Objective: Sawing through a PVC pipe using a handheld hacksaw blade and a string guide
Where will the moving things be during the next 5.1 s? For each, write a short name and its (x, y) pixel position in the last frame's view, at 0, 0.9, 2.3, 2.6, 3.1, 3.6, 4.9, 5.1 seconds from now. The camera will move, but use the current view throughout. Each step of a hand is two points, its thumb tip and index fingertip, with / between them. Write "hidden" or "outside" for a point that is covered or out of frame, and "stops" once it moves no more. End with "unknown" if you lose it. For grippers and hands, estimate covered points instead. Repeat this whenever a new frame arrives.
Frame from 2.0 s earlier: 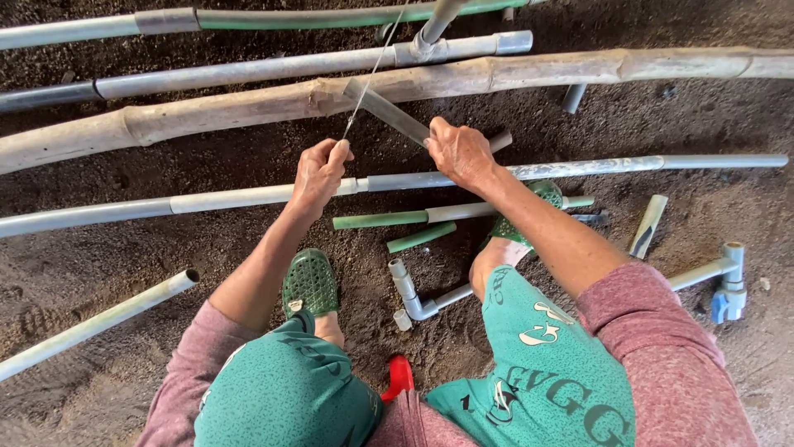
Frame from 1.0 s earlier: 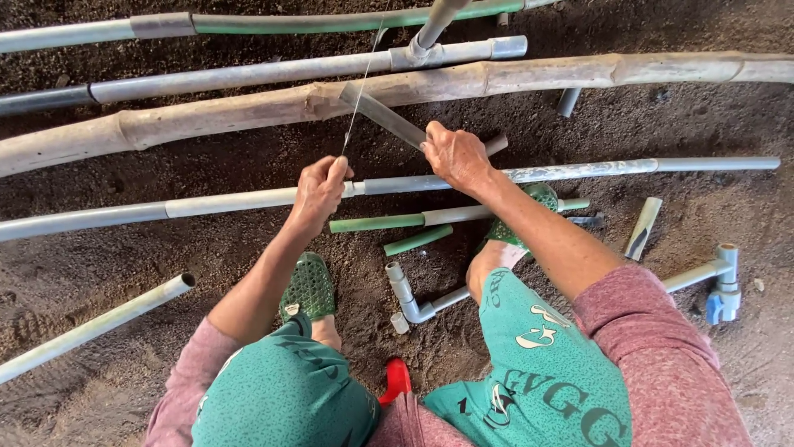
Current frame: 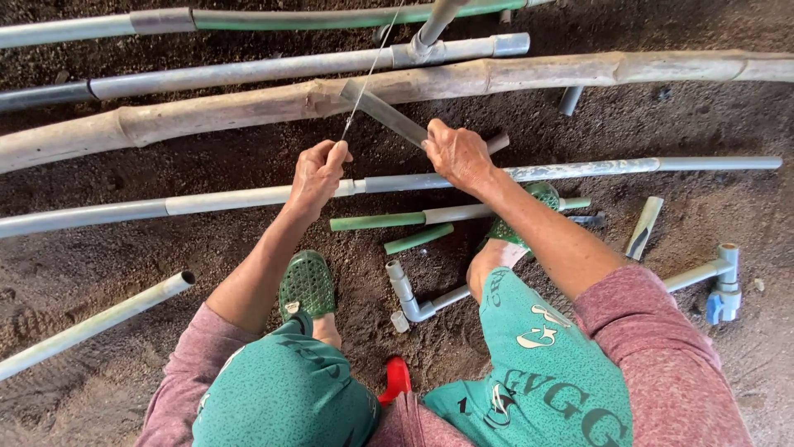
thin metal hacksaw: (370, 76) (364, 83) (354, 106) (354, 107) (357, 97) (357, 97) (352, 103) (353, 106)
left hand: (341, 146)/(351, 162) (341, 152)/(351, 167) (330, 192)/(340, 206) (330, 190)/(340, 204) (332, 184)/(341, 198) (328, 176)/(341, 191) (330, 184)/(341, 198) (330, 192)/(341, 206)

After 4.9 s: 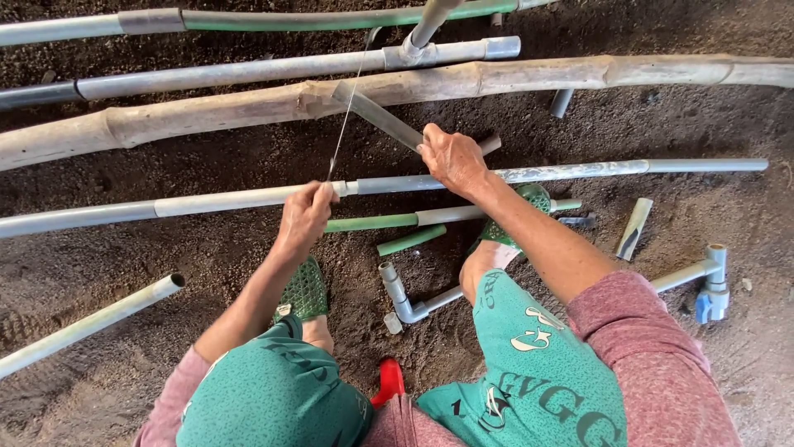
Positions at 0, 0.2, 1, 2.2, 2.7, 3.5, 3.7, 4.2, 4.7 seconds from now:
thin metal hacksaw: (349, 106) (349, 108) (352, 101) (351, 94) (351, 101) (355, 109) (361, 95) (357, 105) (358, 101)
left hand: (326, 186)/(337, 200) (326, 195)/(337, 209) (327, 183)/(339, 198) (327, 171)/(336, 186) (327, 177)/(337, 192) (336, 184)/(345, 200) (332, 171)/(341, 187) (339, 179)/(346, 196) (336, 179)/(343, 198)
right hand: (421, 148)/(430, 146) (420, 148)/(430, 145) (423, 145)/(433, 143) (297, 359)/(286, 390) (399, 162)/(410, 159) (403, 138)/(410, 131) stops

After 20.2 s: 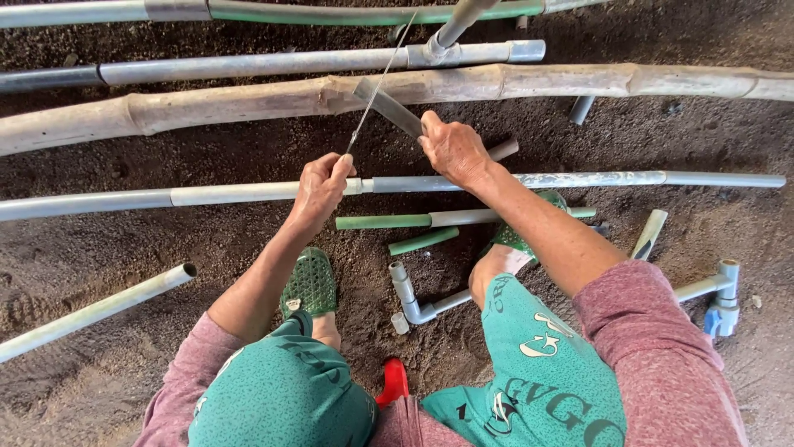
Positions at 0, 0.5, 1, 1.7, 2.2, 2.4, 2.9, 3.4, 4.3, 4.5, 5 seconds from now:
thin metal hacksaw: (378, 84) (377, 89) (372, 100) (375, 93) (371, 101) (375, 92) (377, 89) (375, 89) (373, 95) (373, 98) (378, 86)

